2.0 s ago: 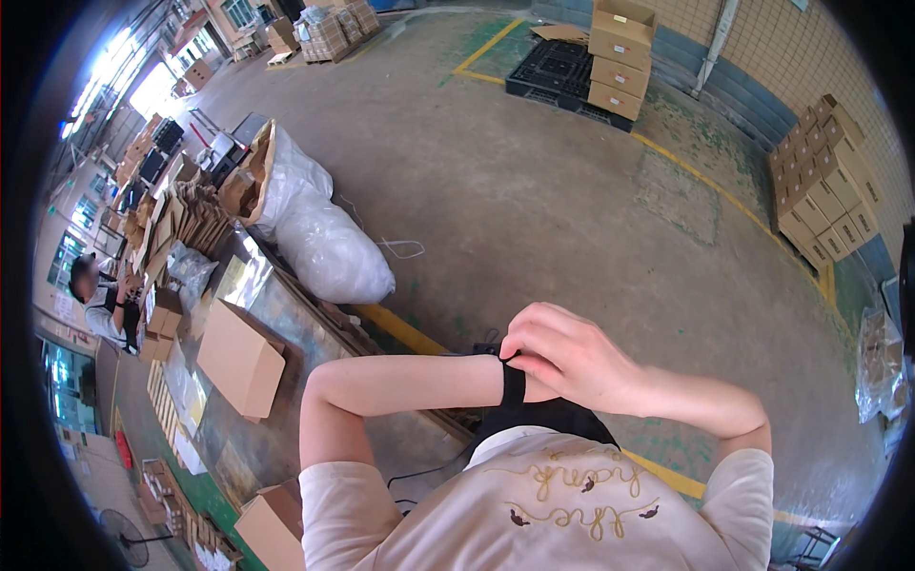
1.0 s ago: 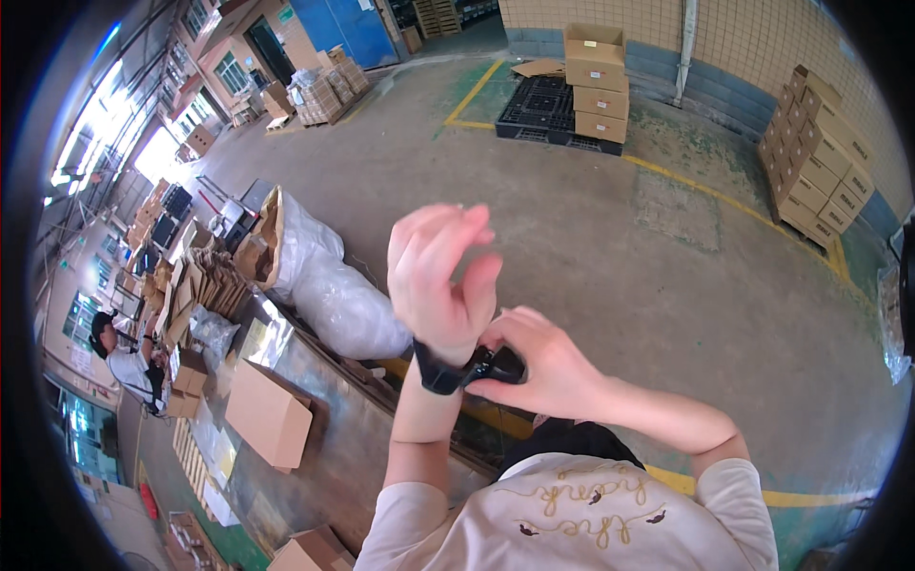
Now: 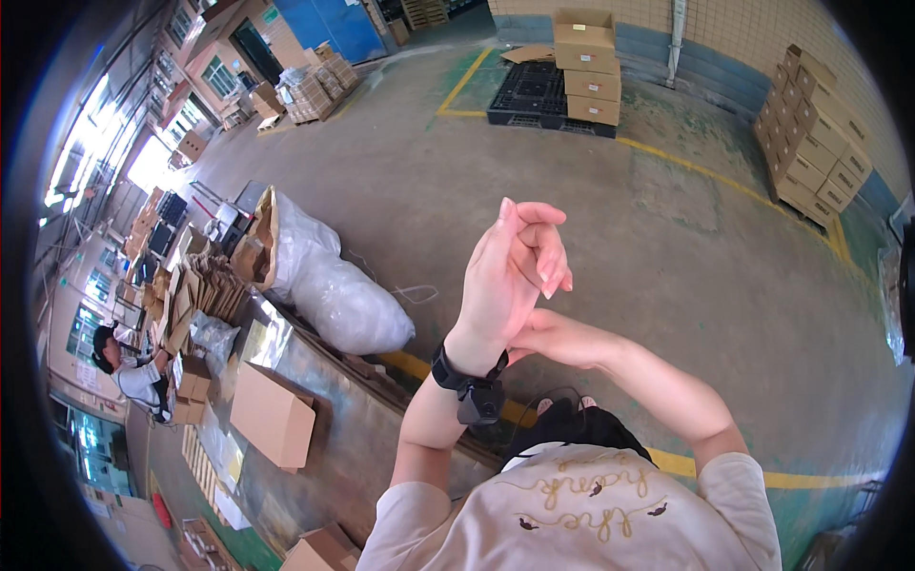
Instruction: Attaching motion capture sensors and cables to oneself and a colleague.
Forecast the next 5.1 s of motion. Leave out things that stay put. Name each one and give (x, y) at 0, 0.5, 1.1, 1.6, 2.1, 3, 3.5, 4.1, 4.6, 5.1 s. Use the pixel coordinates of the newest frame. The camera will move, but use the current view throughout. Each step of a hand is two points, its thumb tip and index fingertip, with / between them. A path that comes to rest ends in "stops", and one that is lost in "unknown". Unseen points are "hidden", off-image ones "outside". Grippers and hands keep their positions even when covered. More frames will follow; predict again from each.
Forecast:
black wrist sensor with strap and cable: hidden hidden hidden hidden (602, 558) (752, 556) (805, 461) (835, 255) (699, 213) (754, 291)
left hand: (499, 202)/(557, 215) (493, 211)/(514, 216) (512, 216)/(544, 237) (507, 230)/(524, 229) (514, 353)/(514, 357) (456, 406)/(457, 403) (419, 409)/(423, 407) (675, 449)/(703, 418) (698, 301)/(705, 324) (759, 328)/(762, 340)
right hand: (503, 328)/(489, 339) (505, 351)/(491, 351) (513, 348)/(497, 348) (534, 370)/(530, 344) (666, 548)/(659, 561) (766, 565)/(754, 557) unknown

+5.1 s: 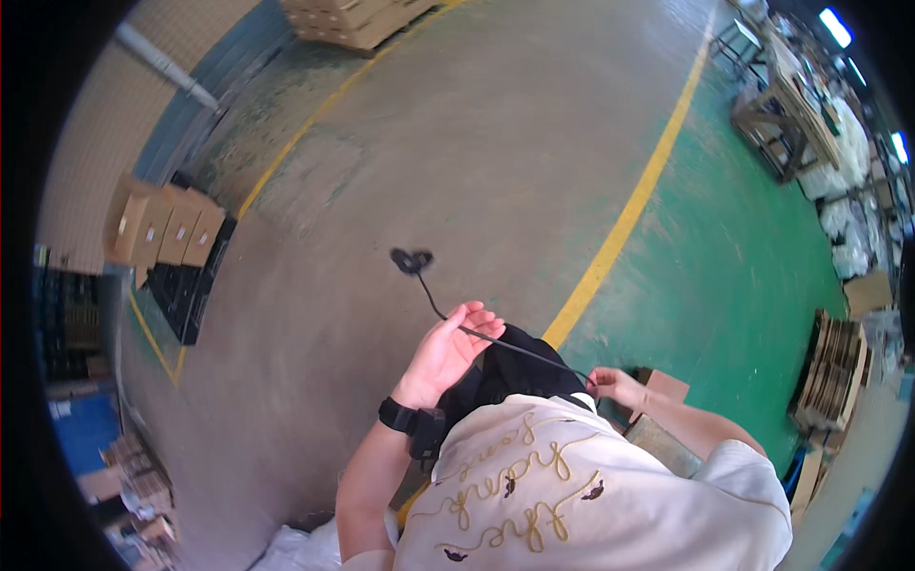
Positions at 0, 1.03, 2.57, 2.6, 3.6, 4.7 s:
black wrist sensor with strap and cable: (412, 261) (601, 128) (818, 253) (817, 255) (859, 395) (778, 548)
left hand: (459, 305)/(478, 305) (645, 200)/(651, 213) (810, 259)/(810, 265) (811, 261)/(812, 267) (853, 397)/(845, 403) (794, 525)/(786, 527)
right hand: (588, 391)/(588, 389) (574, 352)/(575, 350) (807, 277)/(803, 272) (806, 274)/(803, 269) (835, 406)/(834, 391) (782, 535)/(780, 534)

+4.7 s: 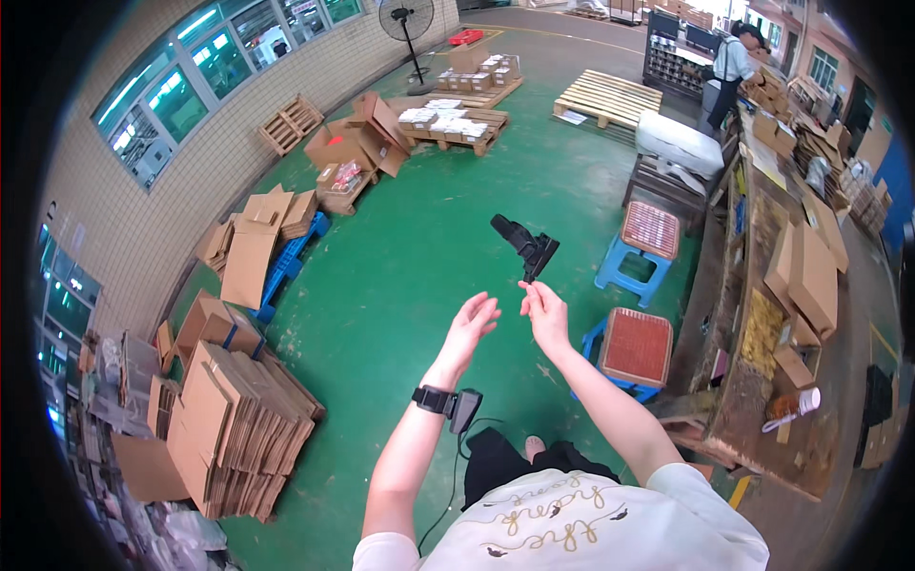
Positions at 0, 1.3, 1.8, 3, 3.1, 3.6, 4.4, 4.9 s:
black wrist sensor with strap and cable: (532, 248) (460, 46) (465, 47) (508, 39) (513, 35) (528, 24) (530, 9) outside
left hand: (489, 303)/(485, 294) (419, 56)/(443, 56) (450, 52)/(451, 50) (507, 41)/(504, 36) (511, 36)/(509, 32) (525, 24)/(523, 22) (529, 7)/(528, 6) outside
right hand: (528, 288)/(520, 288) (475, 58)/(470, 63) (481, 50)/(479, 57) (517, 44)/(514, 47) (521, 40)/(519, 43) (536, 28)/(536, 31) (543, 22)/(540, 27) (561, 27)/(565, 31)

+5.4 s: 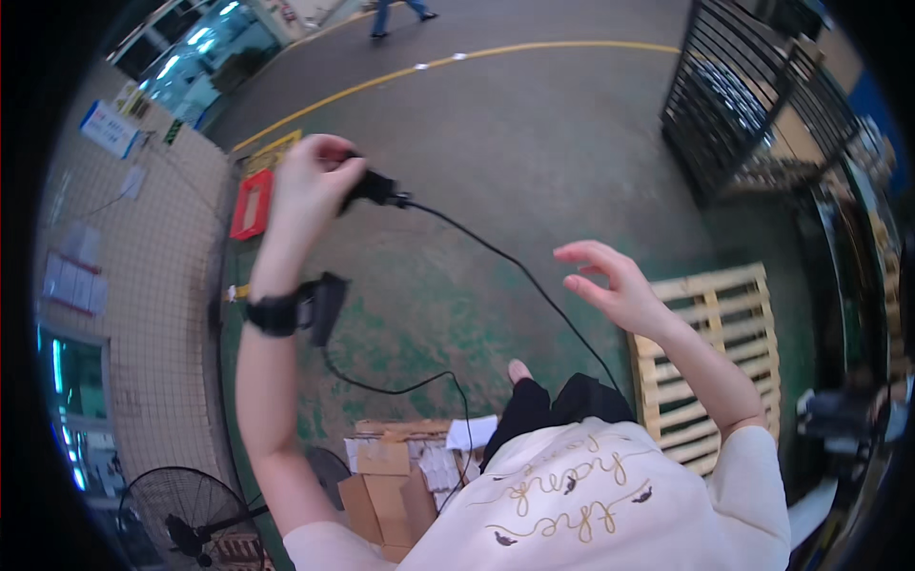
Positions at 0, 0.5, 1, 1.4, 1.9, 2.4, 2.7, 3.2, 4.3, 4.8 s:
black wrist sensor with strap and cable: (366, 186) (393, 95) (354, 73) (350, 32) outside (312, 16) (310, 17) (285, 24) (250, 60) (275, 39)
left hand: (358, 162)/(347, 151) (391, 82)/(382, 84) (336, 54)/(331, 57) (351, 34)/(347, 33) outside (312, 18)/(308, 17) (311, 20)/(307, 19) (287, 26)/(281, 26) (256, 55)/(255, 55) (279, 39)/(278, 37)
right hand: (569, 281)/(562, 255) (396, 100)/(401, 80) (355, 66)/(352, 71) (355, 32)/(349, 39) outside (309, 16)/(305, 14) (305, 15)/(307, 14) (277, 26)/(278, 25) (247, 63)/(235, 75) (268, 41)/(256, 49)

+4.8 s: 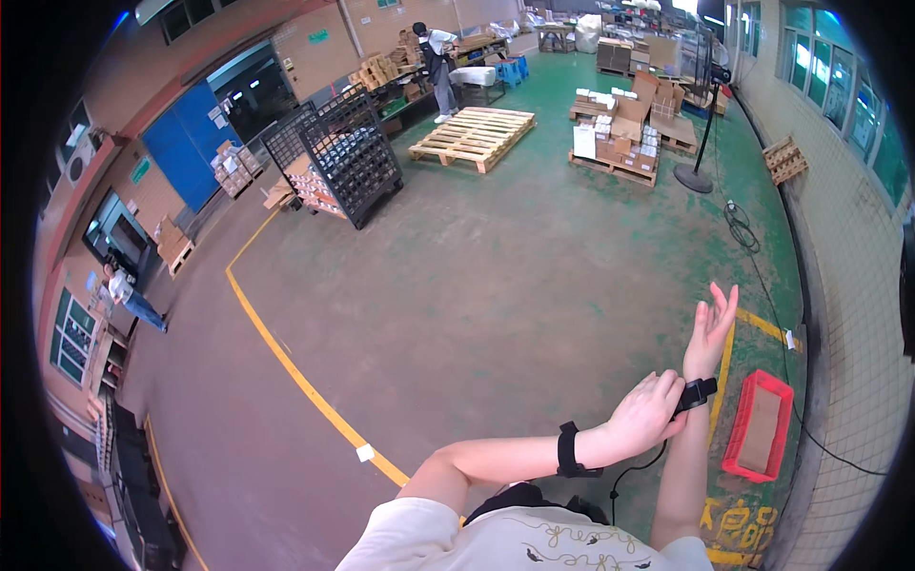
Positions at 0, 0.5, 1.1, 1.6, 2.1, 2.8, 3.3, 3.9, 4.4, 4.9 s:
black wrist sensor with strap and cable: (692, 395) (597, 205) (533, 125) (517, 84) hidden hidden hidden hidden hidden hidden
left hand: (679, 412)/(679, 384) (600, 240)/(614, 233) (529, 125)/(535, 121) (516, 84)/(518, 80) (511, 66)/(513, 66) (523, 59)/(526, 60) (512, 58)/(515, 59) (483, 63)/(484, 65) (467, 62)/(462, 68) (458, 58)/(458, 60)
right hand: (703, 304)/(736, 285) (668, 151)/(671, 143) (549, 59)/(545, 55) (527, 49)/(528, 45) (489, 48)/(484, 48) (504, 53)/(501, 55) (496, 54)/(492, 57) (492, 49)/(489, 50) (481, 57)/(480, 57) (463, 66)/(464, 69)

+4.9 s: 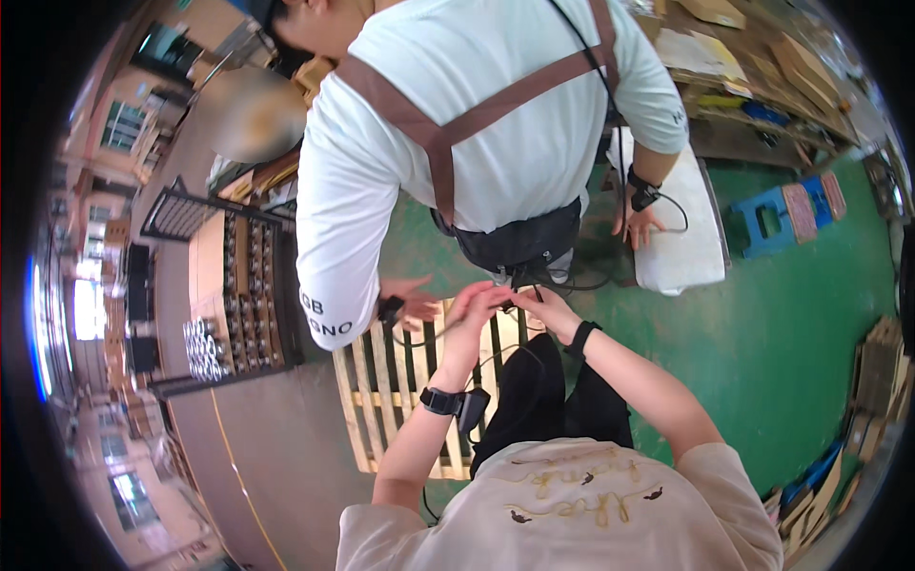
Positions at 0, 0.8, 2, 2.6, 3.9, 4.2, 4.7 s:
bundle of black cables: (515, 295) (544, 318) (532, 315) (533, 323) (538, 326) (543, 322) (542, 313)
left hand: (482, 293)/(492, 283) (371, 325)/(351, 320) (516, 301)/(509, 290) (513, 306)/(510, 294) (535, 303)/(532, 293) (540, 302)/(538, 292) (518, 271)/(510, 269)
right hand: (516, 298)/(518, 297) (540, 286)/(538, 274) (541, 295)/(532, 291) (542, 299)/(541, 300) (542, 297)/(540, 297) (543, 297)/(542, 295) (548, 296)/(547, 294)

